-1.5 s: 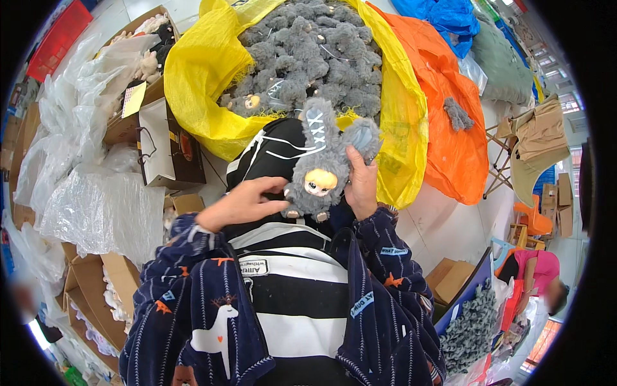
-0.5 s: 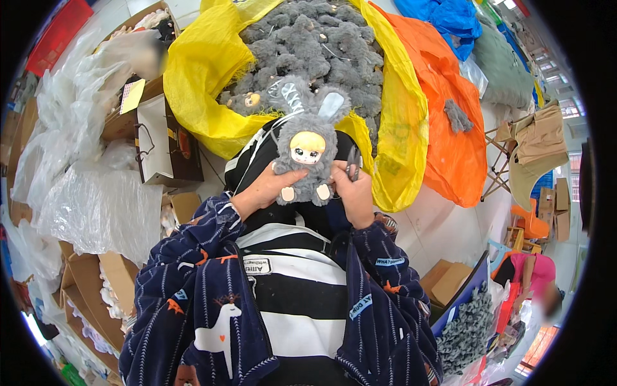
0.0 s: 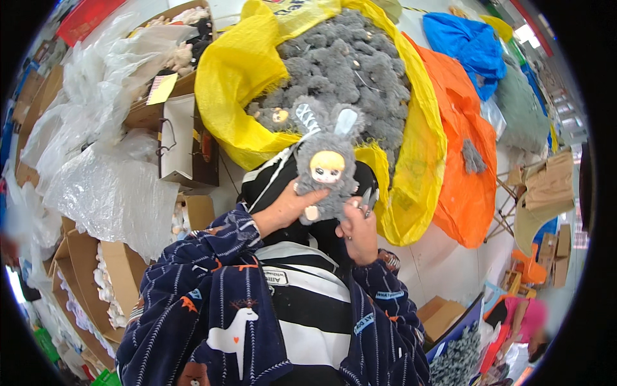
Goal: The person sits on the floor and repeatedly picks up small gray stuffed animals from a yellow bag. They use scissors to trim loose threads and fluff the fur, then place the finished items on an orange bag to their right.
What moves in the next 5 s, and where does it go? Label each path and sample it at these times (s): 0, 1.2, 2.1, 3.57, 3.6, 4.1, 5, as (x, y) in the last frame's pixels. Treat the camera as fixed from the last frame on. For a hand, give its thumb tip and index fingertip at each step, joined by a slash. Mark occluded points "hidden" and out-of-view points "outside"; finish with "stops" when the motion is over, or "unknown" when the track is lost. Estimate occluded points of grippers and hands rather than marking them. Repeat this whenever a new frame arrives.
gray plush bunny doll: (327, 166) hidden (466, 167) stops
gray plush bunny doll: (278, 116) (277, 125) (350, 185) (338, 193) (337, 190) (334, 173) (307, 165)
small dark thread snips: (367, 203) (384, 175) (375, 206) (352, 212) (351, 210) (378, 206) (356, 221)
left hand: (326, 192)/(330, 179) (266, 135)/(255, 131) (308, 186)/(312, 183) (328, 221)/(334, 204) (328, 221)/(334, 204) (329, 202)/(333, 186) (296, 162)/(308, 158)
right hand: (347, 206)/(347, 204) (368, 169)/(365, 166) (357, 218)/(358, 205) (340, 212)/(357, 188) (339, 211)/(355, 187) (361, 209)/(357, 204) (342, 217)/(346, 203)

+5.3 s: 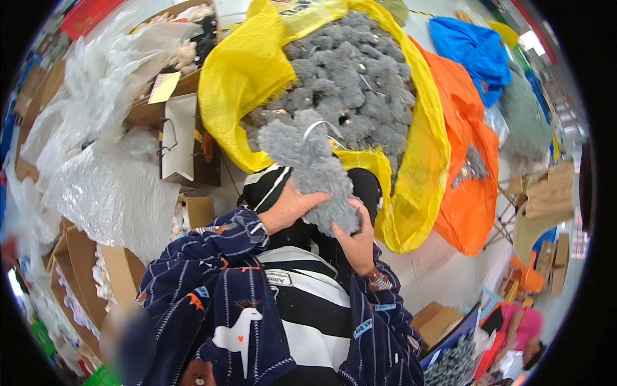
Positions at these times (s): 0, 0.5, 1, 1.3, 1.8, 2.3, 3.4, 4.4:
gray plush bunny doll: (314, 172) (484, 150) hidden hidden hidden hidden hidden hidden
gray plush bunny doll: hidden (275, 122) (276, 129) (284, 101) (348, 211) (342, 214) (338, 178) (313, 172)
small dark thread snips: (356, 221) (464, 219) (383, 191) (372, 191) hidden hidden (350, 234) (380, 210)
left hand: (329, 196)/(327, 170) (271, 131)/(269, 127) (262, 144)/(260, 143) (278, 122)/(272, 118) (336, 229)/(340, 223) (339, 238)/(344, 214) (331, 218)/(341, 202) (311, 184)/(330, 172)
right hand: (334, 225)/(349, 202) (482, 210)/(476, 194) (367, 187)/(362, 182) (352, 188)/(354, 177) (377, 193)/(376, 184) (384, 196)/(383, 191) (341, 232)/(349, 225) (359, 213)/(371, 195)

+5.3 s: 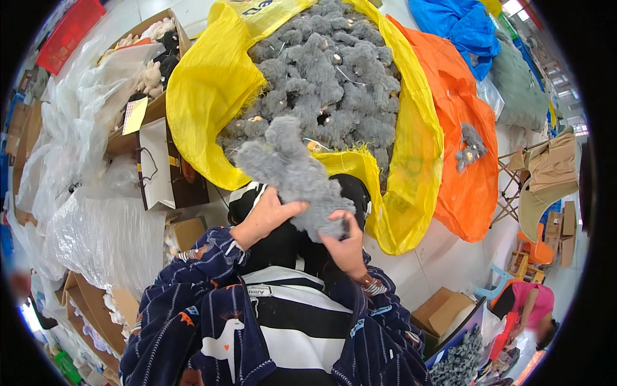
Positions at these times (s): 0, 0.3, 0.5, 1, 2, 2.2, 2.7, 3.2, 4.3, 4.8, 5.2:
gray plush bunny doll: (302, 181) (483, 174) (471, 178) stops
gray plush bunny doll: hidden hidden (278, 105) (278, 106) (312, 107) (331, 163) (333, 248) (321, 244) (327, 219) (325, 203) (319, 207)
small dark thread snips: (344, 227) (457, 221) (409, 199) (355, 205) (361, 193) (373, 182) (375, 223) (378, 232) (358, 238) (347, 252) (358, 238)
left hand: (301, 205)/(301, 181) (263, 154)/(265, 145) (279, 139)/(277, 127) (291, 127)/(295, 120) (292, 134)/(293, 120) (283, 196)/(301, 179) (312, 262)/(326, 227) (319, 223)/(327, 214) (318, 241)/(323, 217) (319, 233)/(324, 212) (315, 254)/(321, 245)
right hand: (321, 234)/(331, 215) (474, 209)/(475, 194) (397, 193)/(403, 181) (342, 195)/(340, 190) (345, 184)/(342, 182) (360, 177)/(352, 168) (355, 217)/(353, 209) (357, 218)/(357, 210) (345, 241)/(341, 237) (329, 254)/(338, 238) (340, 238)/(337, 236)

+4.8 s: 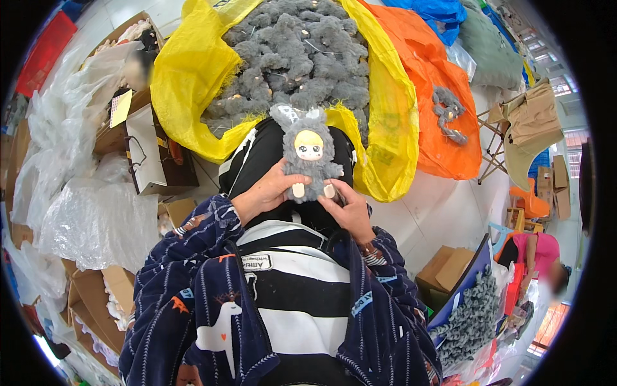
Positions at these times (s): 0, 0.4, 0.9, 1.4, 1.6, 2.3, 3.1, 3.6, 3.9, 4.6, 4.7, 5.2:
gray plush bunny doll: (308, 147) (304, 153) (312, 137) (315, 145) (314, 149) (293, 134) (297, 155) (303, 167) (302, 166) (307, 171) stops
small dark thread snips: (338, 196) (347, 180) (332, 188) (329, 184) (331, 184) (324, 200) (341, 190) (321, 171) (333, 188) (321, 165) stops
left hand: (308, 178)/(309, 161) (308, 203)/(312, 196) (308, 161)/(299, 114) (321, 157)/(322, 131) (321, 158)/(318, 138) (280, 126)/(291, 122) (277, 127)/(299, 129) (298, 146)/(306, 152) (294, 144)/(310, 146) (297, 147)/(310, 157) (298, 150)/(310, 152) (295, 142)/(309, 161)
right hand: (321, 200)/(327, 183) (329, 181)/(326, 182) (319, 192)/(319, 188) (317, 191)/(316, 187) (315, 189)/(315, 186) (315, 199)/(315, 189) (323, 200)/(329, 172) (310, 165)/(313, 159) (311, 195)/(316, 180) (326, 174)/(330, 159) stops

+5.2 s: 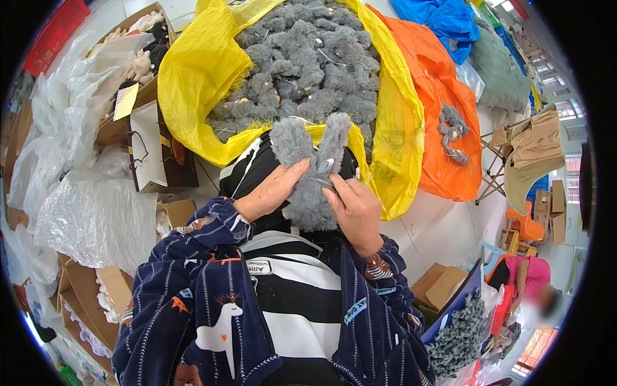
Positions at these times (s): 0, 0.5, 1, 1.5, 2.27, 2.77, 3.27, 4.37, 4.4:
gray plush bunny doll: (310, 188) (297, 166) (316, 155) (304, 172) (376, 142) hidden hidden (448, 132) (448, 132)
gray plush bunny doll: hidden hidden hidden hidden hidden (264, 114) (267, 112) (317, 191) (316, 191)
small dark thread snips: (325, 182) (367, 187) (343, 196) (346, 209) (420, 165) (363, 167) (347, 170) (343, 175) (344, 175)
left hand: (301, 158)/(314, 177) (272, 135)/(293, 137) (299, 149)/(314, 140) (289, 148)/(297, 140) (297, 163)/(297, 140) (237, 136)/(234, 131) (257, 128)/(259, 117) (322, 161)/(328, 157) (320, 162)/(327, 159)
right hand: (327, 194)/(334, 178) (351, 188)/(351, 183) (325, 195)/(330, 185) (328, 213)/(340, 194) (412, 162)/(415, 156) (356, 159)/(354, 156) (338, 162)/(337, 159) (325, 176)/(324, 164) (327, 177)/(324, 167)

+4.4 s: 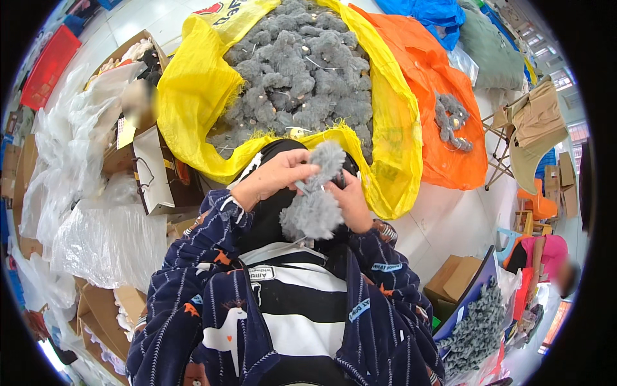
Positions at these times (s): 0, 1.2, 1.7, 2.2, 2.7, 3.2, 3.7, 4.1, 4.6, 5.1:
gray plush bunny doll: (314, 198) (312, 203) (316, 190) (314, 179) (323, 188) (309, 171) (306, 164) (305, 155) (288, 161) (294, 169)
small dark thread snips: (339, 179) hidden (366, 181) (351, 201) (361, 195) (321, 223) (338, 209) (333, 215) (356, 206) (335, 202)
left hand: (314, 170)/(321, 165) (307, 176)/(312, 168) (282, 228)/(285, 217) (308, 207)/(315, 205) (317, 215)/(317, 194) (315, 199)/(318, 188) (315, 204)/(320, 191) (297, 188)/(297, 161) (271, 171)/(287, 151) (280, 164)/(288, 158)
right hand: (322, 183)/(320, 174) (333, 176)/(334, 173) (348, 182)/(349, 177) (337, 206)/(336, 206) (344, 200)/(340, 199) (321, 223)/(324, 216) (322, 212)/(327, 197) (324, 216)/(325, 206) (331, 211)/(339, 193) (313, 212)/(325, 187)

